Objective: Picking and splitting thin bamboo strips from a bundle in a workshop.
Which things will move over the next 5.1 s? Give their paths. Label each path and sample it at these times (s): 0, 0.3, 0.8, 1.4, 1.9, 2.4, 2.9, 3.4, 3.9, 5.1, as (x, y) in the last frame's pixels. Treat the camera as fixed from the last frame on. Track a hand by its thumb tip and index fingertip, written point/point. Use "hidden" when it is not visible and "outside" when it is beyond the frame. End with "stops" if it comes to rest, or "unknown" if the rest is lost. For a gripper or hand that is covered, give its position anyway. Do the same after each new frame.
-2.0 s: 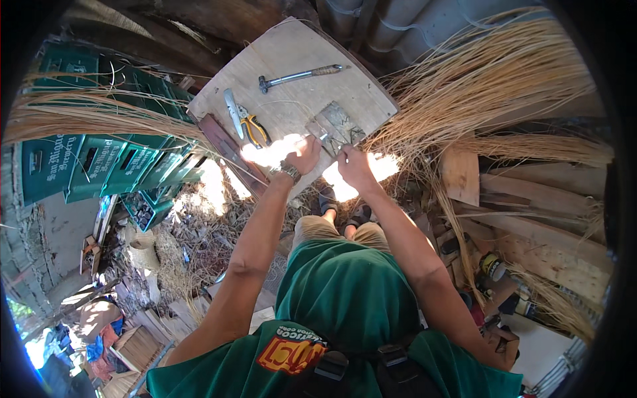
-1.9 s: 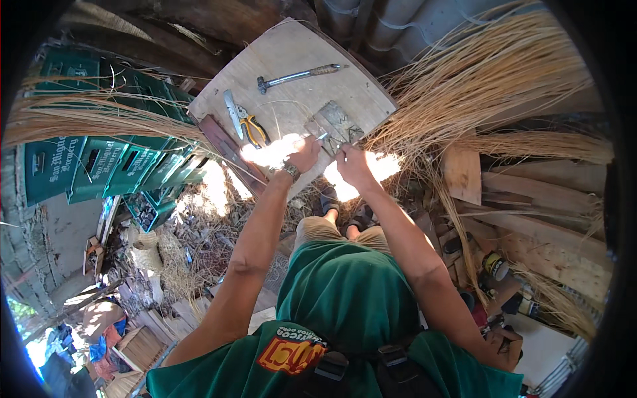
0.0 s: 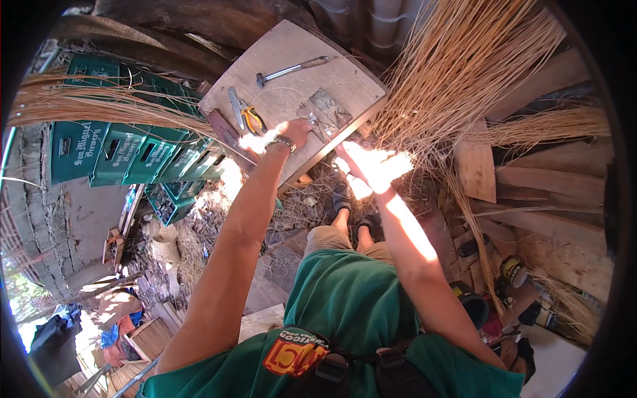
thin bamboo strip: (330, 139) (381, 201) (383, 206) (404, 231) (421, 238) (445, 232) (437, 155) (434, 226) hidden hidden
left hand: (308, 130)/(304, 126) (309, 125)/(304, 124) (313, 126)/(308, 123) (313, 126)/(308, 126) (311, 135)/(308, 110) (351, 182)/(356, 180) (429, 238)/(434, 223) (270, 238)/(266, 243) (325, 169)/(331, 173) (410, 111)/(408, 112)
right hand: (339, 157)/(339, 159) (396, 230)/(400, 231) (404, 223)/(415, 213) (428, 288)/(430, 289) (419, 308)/(420, 308) (444, 292)/(444, 295) (443, 233)/(441, 229) (510, 224)/(508, 223) unknown

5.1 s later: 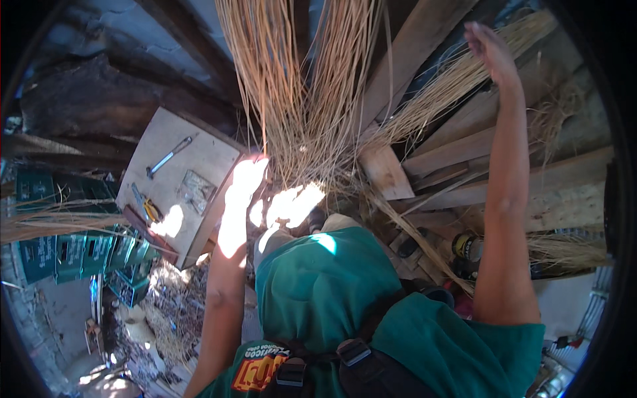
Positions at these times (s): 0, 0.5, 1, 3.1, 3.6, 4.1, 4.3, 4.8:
thin bamboo strip: hidden hidden hidden (251, 209) (64, 206) (168, 205) (185, 206) (131, 173)
small metal blade: hidden hidden (200, 271) hidden hidden (146, 206) (126, 191) (81, 154)
left hand: (262, 163)/(262, 163) (256, 162)/(251, 158) (206, 272)/(213, 272) (314, 360)/(311, 360) unknown
right hand: (470, 23)/(461, 23) (386, 209)/(386, 217) (321, 214)/(322, 218) (277, 214)/(273, 214) (190, 241)/(199, 245) (176, 203)/(175, 206) (191, 211)/(192, 215) (232, 213)/(232, 216)

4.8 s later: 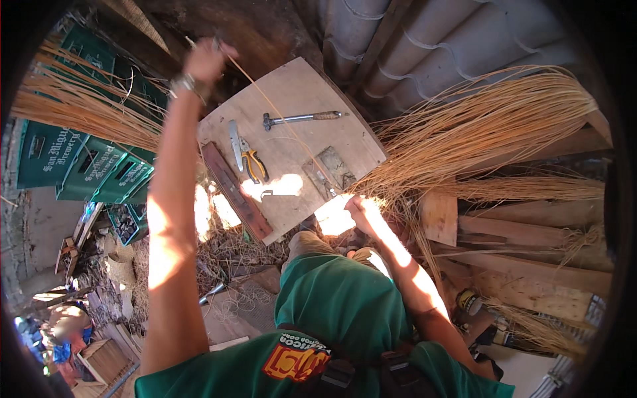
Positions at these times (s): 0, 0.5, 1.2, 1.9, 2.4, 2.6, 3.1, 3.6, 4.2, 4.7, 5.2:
thin bamboo strip: (274, 107) (209, 71) (314, 163) (299, 162) (302, 152) (301, 150) (296, 147) (283, 130) (290, 138) (321, 186) (316, 187)
small metal blade: (217, 43) hidden hidden hidden (283, 134) (280, 131) (286, 138) (316, 181) (313, 176) stops
right hand: (352, 206)/(349, 207) (353, 205)/(350, 207) (340, 192)/(336, 194) (328, 194)/(330, 194) (340, 198)/(339, 200) (338, 201)/(337, 199) (343, 208)/(340, 197) (334, 195)/(335, 195) (345, 216)/(342, 210) (387, 266)/(387, 261) (362, 245)/(360, 240)

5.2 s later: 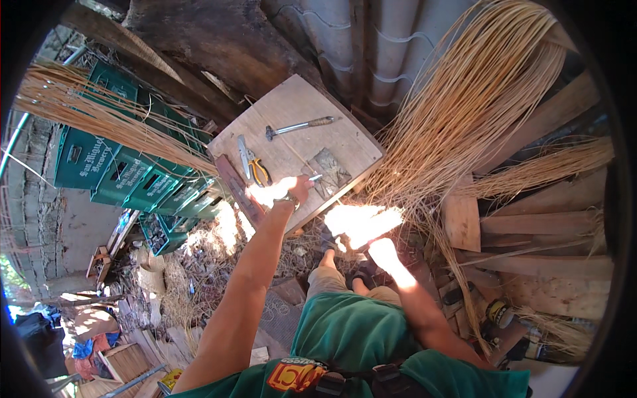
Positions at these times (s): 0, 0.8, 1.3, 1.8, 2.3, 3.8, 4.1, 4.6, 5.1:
thin bamboo strip: (323, 194) (332, 194) (376, 246) (347, 223) (346, 212) hidden hidden (406, 295) (411, 280)
curled bamboo shavings: hidden hidden hidden hidden hidden hidden (322, 186) (322, 183) (176, 224)
left hand: (310, 185)/(306, 184) (314, 181)/(308, 182) (319, 179)/(314, 181) (311, 182)/(306, 183) (315, 181)/(308, 184) (298, 188)/(292, 171) (312, 184)/(317, 168) (316, 181)/(316, 171) (188, 252)/(177, 244)
right hand: (372, 250)/(370, 246) (359, 223)/(357, 219) (409, 278)/(412, 275) (376, 254)/(375, 251) (367, 240)/(366, 228) (412, 334)/(413, 339) (416, 329)/(411, 337) (414, 316)/(410, 326) (424, 298)/(424, 305)

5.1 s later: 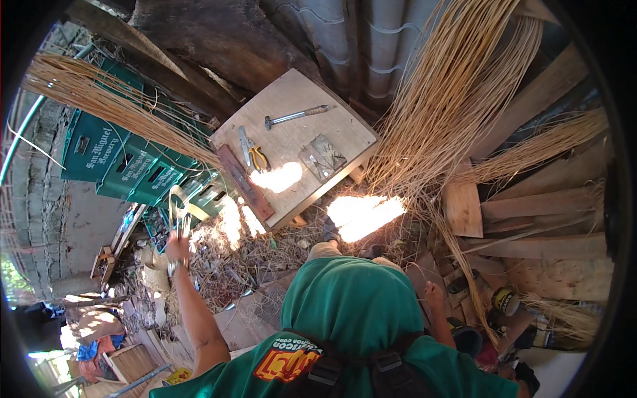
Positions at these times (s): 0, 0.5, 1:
thin bamboo strip: (414, 266) (394, 233) (438, 219)
left hand: (193, 238)/(182, 231) (343, 255)/(338, 241) (260, 199)/(251, 204)
right hand: (428, 283)/(428, 291) (366, 255)/(363, 251) (501, 229)/(503, 229)

